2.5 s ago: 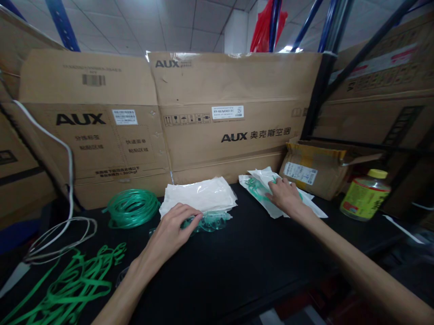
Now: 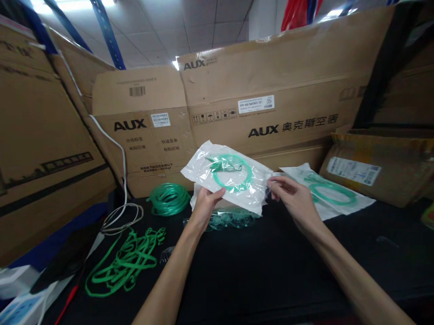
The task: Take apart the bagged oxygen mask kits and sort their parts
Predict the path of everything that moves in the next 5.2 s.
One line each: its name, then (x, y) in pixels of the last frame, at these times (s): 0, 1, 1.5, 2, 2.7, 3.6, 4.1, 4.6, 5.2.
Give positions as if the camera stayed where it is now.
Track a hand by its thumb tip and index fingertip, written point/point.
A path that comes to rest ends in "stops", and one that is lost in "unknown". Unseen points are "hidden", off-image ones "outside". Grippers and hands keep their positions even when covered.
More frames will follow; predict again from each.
white and clear plastic pouch: (227, 176) (234, 179) (239, 182) (240, 183) (216, 174) (236, 189) (230, 190) stops
coiled green oxygen tube: (232, 173) (243, 180) (248, 183) (252, 183) (282, 173) (304, 173) (318, 168) (299, 160) (299, 263)
clear green oxygen mask: (224, 165) (235, 171) (241, 173) (244, 175) (271, 170) (303, 161) (308, 159) (268, 150) (267, 237)
green elastic strap: (214, 165) (227, 170) (231, 172) (233, 176) (257, 173) (286, 168) (295, 164) (253, 160) (257, 260)
left hand: (228, 188)/(222, 176) (237, 197)/(233, 189) (224, 182)/(230, 189) (227, 184)/(228, 198) (205, 182)/(209, 186) (226, 196)/(231, 186) (238, 196)/(234, 191) (246, 160)/(249, 171) (247, 228)/(242, 216)
right hand: (267, 182)/(268, 182) (259, 189)/(256, 186) (263, 187)/(266, 184) (266, 185)/(270, 181) (290, 174)/(299, 178) (311, 169)/(320, 177) (318, 165)/(322, 175) (315, 170)/(306, 170) (319, 248)/(304, 248)

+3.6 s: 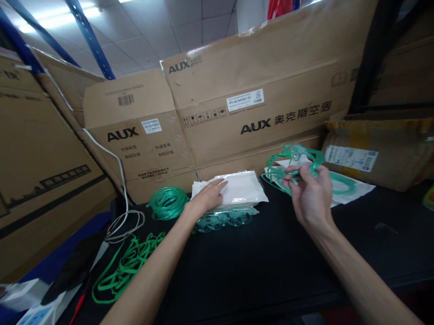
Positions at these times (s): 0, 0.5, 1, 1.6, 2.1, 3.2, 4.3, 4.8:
coiled green oxygen tube: (290, 169) (298, 165) (268, 164) (284, 257) (276, 272) (274, 272) (266, 269) (266, 269)
clear green oxygen mask: (293, 155) (304, 150) (262, 143) (262, 239) (250, 250) (251, 247) (215, 255) (213, 253)
green elastic strap: (274, 164) (283, 160) (243, 158) (251, 259) (243, 262) (248, 273) (214, 281) (205, 265)
left hand: (223, 196)/(227, 185) (236, 195)/(231, 190) (236, 159)/(243, 169) (239, 228)/(236, 215) (235, 255)/(238, 243) (262, 248)/(264, 249) (224, 249)/(227, 247) (240, 246)/(234, 245)
right hand: (299, 163)/(309, 170) (305, 160)/(311, 169) (299, 165)/(293, 165) (310, 243)/(297, 243) (283, 247)/(276, 238) (268, 249)/(264, 253) (264, 243)/(262, 244) (266, 240)/(258, 237)

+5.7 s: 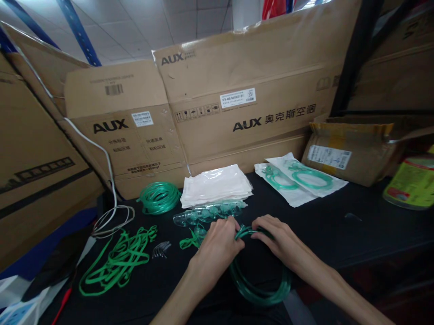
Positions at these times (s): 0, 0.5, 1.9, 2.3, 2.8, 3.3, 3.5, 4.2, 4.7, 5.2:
coiled green oxygen tube: (260, 265) (261, 266) (157, 181) (160, 191) stops
clear green oxygen mask: (200, 235) (200, 235) (200, 235) (200, 235) (200, 235) (200, 235) (200, 235) (225, 233) (227, 235) (236, 237)
green elastic strap: (189, 241) (189, 241) (189, 241) (189, 241) (189, 241) (189, 241) (189, 241) (217, 242) (220, 240) (227, 240)
left hand: (236, 241)/(239, 232) (240, 234)/(243, 232) (144, 173)/(143, 175) (151, 193)/(146, 190) (154, 197)/(148, 199) (175, 219)/(178, 215) (197, 250)/(198, 238) (220, 248)/(221, 246) (224, 249)/(227, 241) (216, 242)/(219, 247)
right hand: (254, 234)/(252, 235) (252, 234)/(252, 227) (268, 210)/(262, 203) (265, 210)/(260, 204) (263, 215)/(257, 206) (253, 221)/(248, 218) (240, 234)/(236, 234) (224, 245)/(228, 225) (230, 248)/(223, 223) (241, 249)/(236, 238)

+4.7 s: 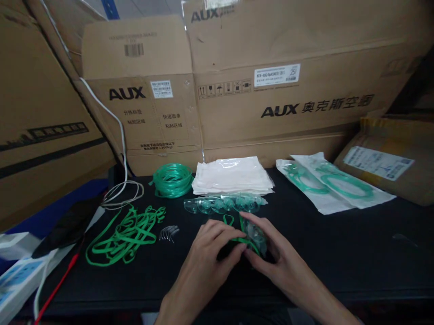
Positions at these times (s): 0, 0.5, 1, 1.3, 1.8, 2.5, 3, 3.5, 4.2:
clear green oxygen mask: (255, 236) (266, 241) (272, 239) (261, 239) (256, 247) (255, 246) (253, 254) (265, 236) (264, 235)
green elastic strap: (239, 237) (245, 237) (237, 237) (239, 241) (237, 256) (239, 258) (234, 262) (236, 299) (124, 221)
left hand: (241, 247)/(247, 239) (231, 237)/(234, 243) (214, 225)/(218, 234) (230, 234)/(236, 228) (245, 252)/(245, 258) (242, 245)/(237, 264) (236, 257)/(237, 268) (238, 294)/(234, 305) (134, 210)/(133, 213)
right hand: (248, 247)/(242, 217) (260, 251)/(256, 238) (267, 234)/(268, 226) (254, 252)/(248, 219) (249, 258)/(237, 224) (251, 258)/(237, 223) (253, 263)/(231, 231) (257, 238)/(253, 209) (254, 236)/(252, 209)

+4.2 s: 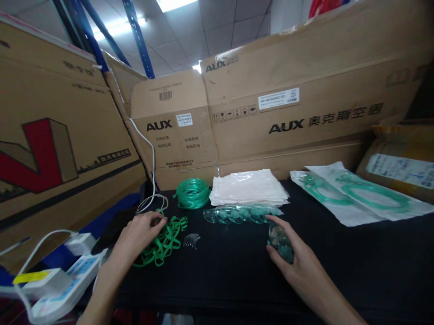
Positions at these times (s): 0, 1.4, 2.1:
clear green oxygen mask: (280, 242) (268, 235) (279, 202)
green elastic strap: (157, 226) (160, 236) (160, 236)
left hand: (164, 217)/(162, 220) (262, 230)/(264, 229) (269, 214)/(266, 204)
right hand: (270, 242)/(267, 217) (269, 245)/(260, 226) (281, 208)/(278, 192)

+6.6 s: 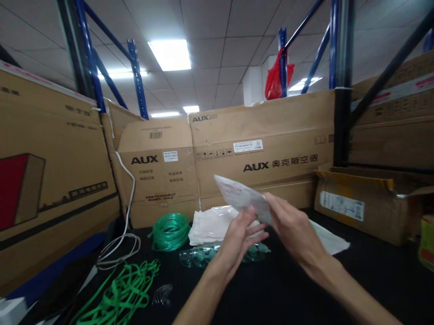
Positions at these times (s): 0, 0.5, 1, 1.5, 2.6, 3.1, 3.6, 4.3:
white and clear plastic pouch: (244, 199) (225, 208) (222, 207) (228, 208) (230, 208) (227, 209) (213, 200) (231, 219)
green oxygen mask with coiled tube and strap: (248, 201) (234, 208) (232, 207) (238, 211) (253, 215) (255, 219) (288, 200) (299, 198)
left hand: (252, 210)/(257, 210) (230, 215)/(225, 208) (224, 213)/(220, 206) (229, 213)/(227, 210) (214, 210)/(216, 211) (210, 209)/(213, 210) (200, 207)/(205, 209) (211, 209)/(214, 211)
right hand: (274, 209)/(260, 196) (263, 208)/(256, 209) (253, 218)/(254, 222) (251, 215)/(251, 219) (265, 205)/(263, 208) (264, 208)/(260, 209) (303, 194)/(298, 192) (317, 191)/(311, 191)

